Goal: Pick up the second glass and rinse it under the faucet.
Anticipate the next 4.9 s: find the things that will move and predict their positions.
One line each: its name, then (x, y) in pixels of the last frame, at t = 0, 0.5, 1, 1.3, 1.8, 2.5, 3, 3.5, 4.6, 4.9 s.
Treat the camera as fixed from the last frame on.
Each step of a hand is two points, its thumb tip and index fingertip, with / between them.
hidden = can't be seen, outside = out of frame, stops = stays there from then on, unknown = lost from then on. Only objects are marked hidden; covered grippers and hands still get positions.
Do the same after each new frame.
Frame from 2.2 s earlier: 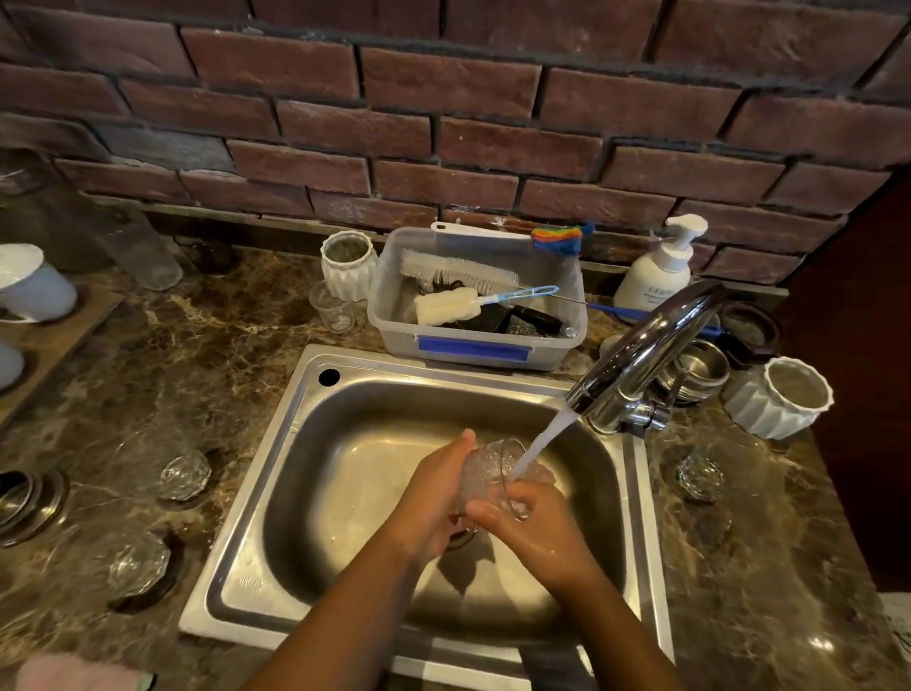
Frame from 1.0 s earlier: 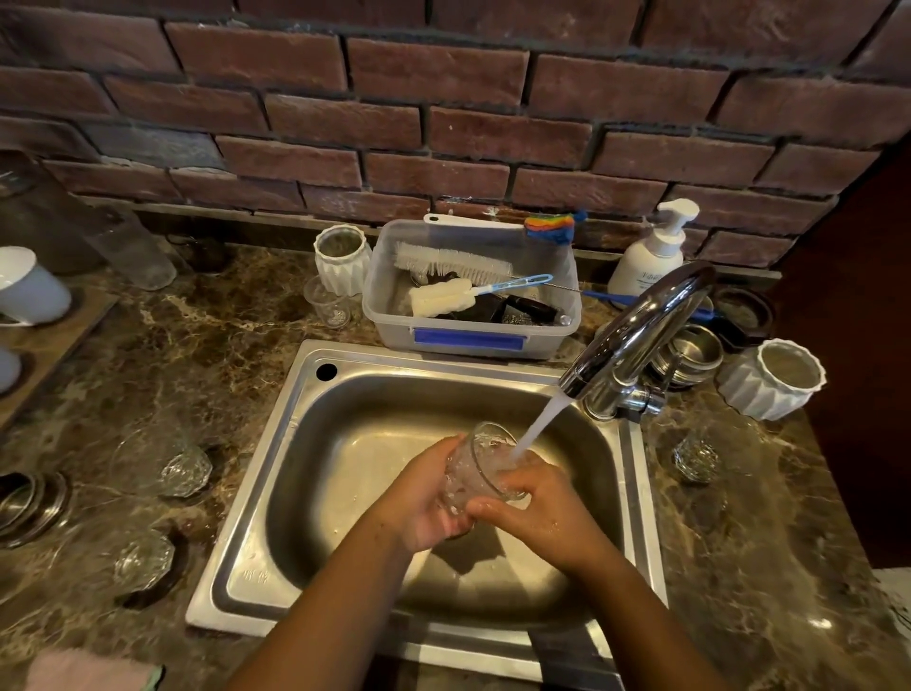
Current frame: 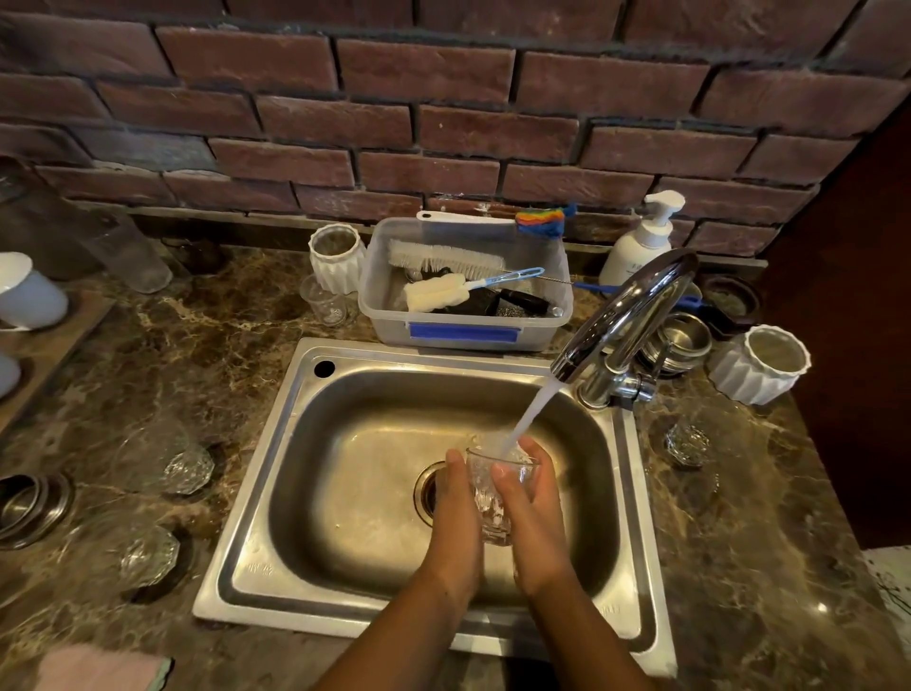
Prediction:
clear faceted drinking glass: (497, 489) (495, 518) (497, 557) (499, 555) (521, 551) (695, 533) (708, 505) (713, 499) stops
left hand: (462, 444)/(493, 454) (494, 457)/(494, 449) (482, 477)/(505, 497) (474, 478)/(503, 492) (501, 471)/(524, 486) (713, 487)/(705, 492) (715, 535)/(720, 472) (725, 538)/(715, 469) (680, 587)/(669, 521) (513, 624)/(503, 573)
right hand: (488, 469)/(506, 436) (504, 466)/(480, 469) (511, 486)/(472, 515) (512, 484)/(476, 511) (527, 497)/(502, 509) (707, 534)/(715, 495) (735, 542)/(727, 471) (744, 543)/(734, 477) (694, 575)/(712, 549) (578, 610)/(596, 568)

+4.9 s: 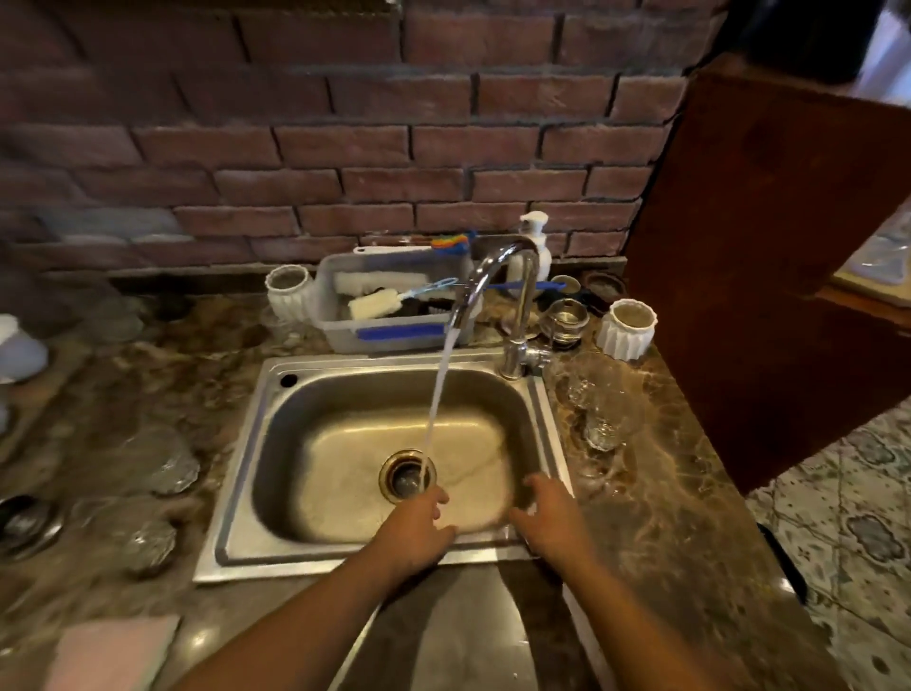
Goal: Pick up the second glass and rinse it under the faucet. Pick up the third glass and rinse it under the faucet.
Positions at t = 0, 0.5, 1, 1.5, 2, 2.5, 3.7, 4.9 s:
clear faceted drinking glass: (162, 463) (162, 463) (162, 463) (170, 460) (221, 451) (368, 447) (441, 408) (435, 411)
left hand: (459, 528)/(450, 499) (287, 620)/(277, 575) (274, 608)/(263, 555) (272, 614)/(260, 559) (273, 604)/(260, 555) (309, 511)/(305, 512) (416, 376)/(442, 378) (410, 377)/(436, 388)
right hand: (507, 510)/(520, 483) (316, 551)/(323, 513) (178, 485)/(201, 441) (144, 489)/(168, 423) (192, 486)/(210, 426) (339, 479)/(363, 419) (422, 417)/(443, 375) (419, 428)/(435, 381)

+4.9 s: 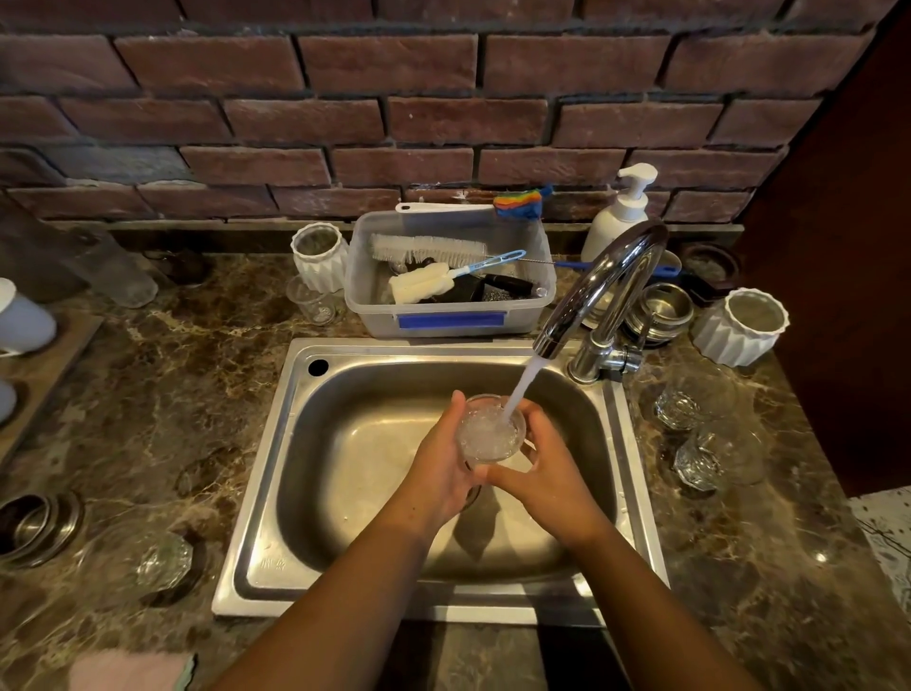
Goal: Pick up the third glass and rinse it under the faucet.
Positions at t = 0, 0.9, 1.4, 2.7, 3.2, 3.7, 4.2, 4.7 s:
left hand: (462, 394)/(493, 404) (458, 390)/(498, 405) (460, 388)/(514, 411) (478, 381)/(514, 410) (472, 381)/(510, 412) (481, 387)/(519, 421) (484, 377)/(522, 409) (484, 378)/(519, 406)
right hand: (473, 468)/(495, 403) (478, 434)/(483, 404) (507, 365)/(497, 383) (500, 361)/(493, 374) (504, 359)/(499, 382) (502, 368)/(503, 389) (503, 359)/(501, 390) (497, 355)/(500, 389)

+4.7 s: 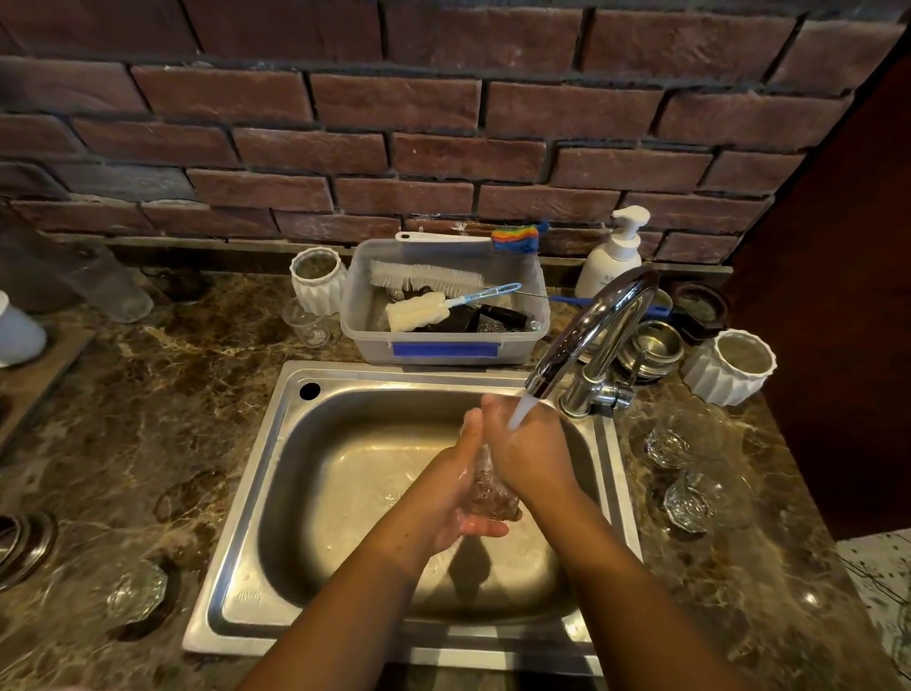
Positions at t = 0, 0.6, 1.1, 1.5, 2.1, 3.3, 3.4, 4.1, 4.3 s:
clear faceted drinking glass: (491, 482) (493, 462) (493, 460) (496, 465) (496, 466) (480, 484) (480, 493) (472, 547) (474, 548)
left hand: (476, 413)/(510, 442) (509, 484)/(500, 429) (506, 480)/(499, 424) (483, 464)/(499, 432) (440, 433)/(472, 437) (437, 426)/(478, 431) (439, 429)/(482, 436) (432, 481)/(476, 502) (437, 486)/(477, 508)
right hand: (489, 390)/(491, 424) (533, 414)/(494, 419) (489, 470)/(493, 425) (486, 480)/(492, 431) (473, 480)/(493, 430) (460, 495)/(476, 448) (464, 494)/(477, 453) (475, 504)/(457, 516) (477, 504)/(462, 520)

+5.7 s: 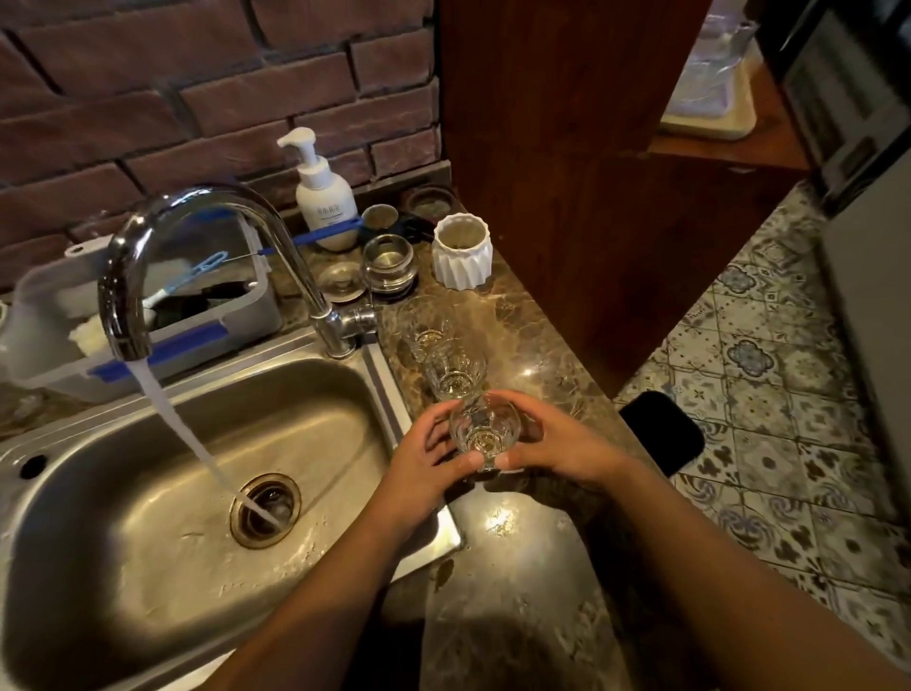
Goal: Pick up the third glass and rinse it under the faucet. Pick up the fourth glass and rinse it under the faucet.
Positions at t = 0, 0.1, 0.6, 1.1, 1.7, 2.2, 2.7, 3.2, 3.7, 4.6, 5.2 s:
clear faceted drinking glass: outside outside outside outside outside outside outside outside (100, 540) (211, 446) (210, 458)
left hand: (491, 461)/(466, 406) (494, 462)/(468, 409) (492, 468)/(473, 415) (481, 483)/(455, 432) outside/(132, 686) outside outside outside outside (158, 419)/(212, 412) (144, 423)/(212, 415)
right hand: (500, 467)/(489, 400) (506, 467)/(489, 399) (507, 470)/(490, 415) (494, 490)/(509, 441) (224, 613)/(241, 569) outside outside outside (48, 613)/(75, 507) (166, 493)/(183, 416) (154, 467)/(189, 413)

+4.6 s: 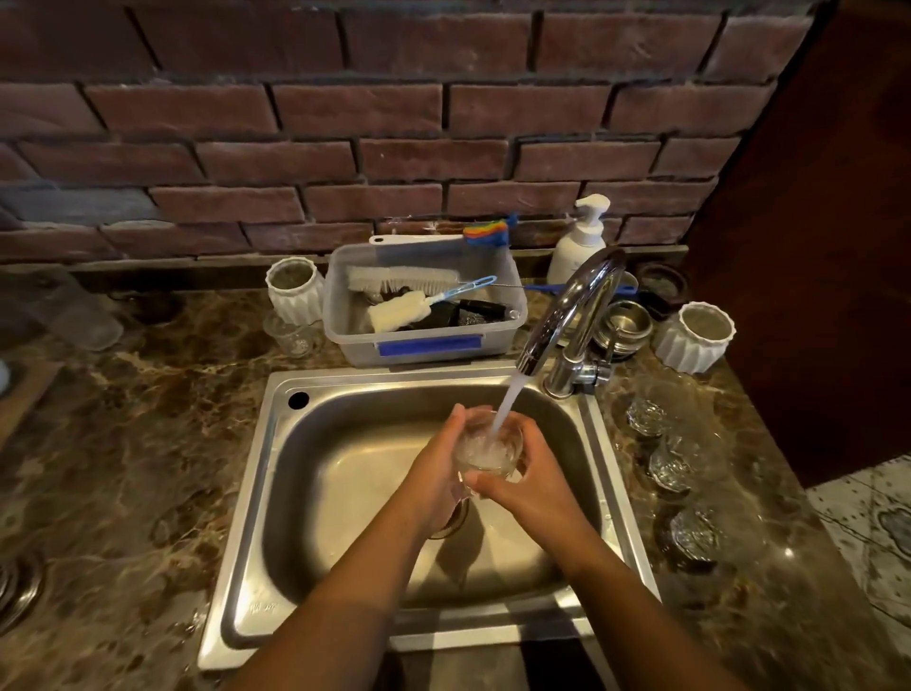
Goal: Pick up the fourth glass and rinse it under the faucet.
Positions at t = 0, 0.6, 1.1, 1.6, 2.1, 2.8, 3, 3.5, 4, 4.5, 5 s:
clear faceted drinking glass: (488, 447) (485, 457) (485, 451) (484, 448) (484, 448) (488, 466) (484, 456) (483, 466) (484, 460) stops
left hand: (462, 411)/(496, 419) (454, 411)/(493, 420) (461, 411)/(489, 419) (462, 414)/(491, 422) (453, 405)/(490, 415) (473, 409)/(493, 440) (466, 410)/(498, 441) (472, 411)/(500, 440) (467, 406)/(503, 447) (472, 400)/(501, 438) (462, 404)/(491, 433)
right hand: (467, 478)/(490, 418) (470, 454)/(486, 415) (464, 480)/(486, 419) (466, 475)/(492, 410) (470, 423)/(486, 392) (479, 395)/(482, 430) (484, 392)/(482, 426) (485, 388)/(478, 418) (485, 376)/(480, 415) (479, 378)/(480, 414) (483, 378)/(488, 414)

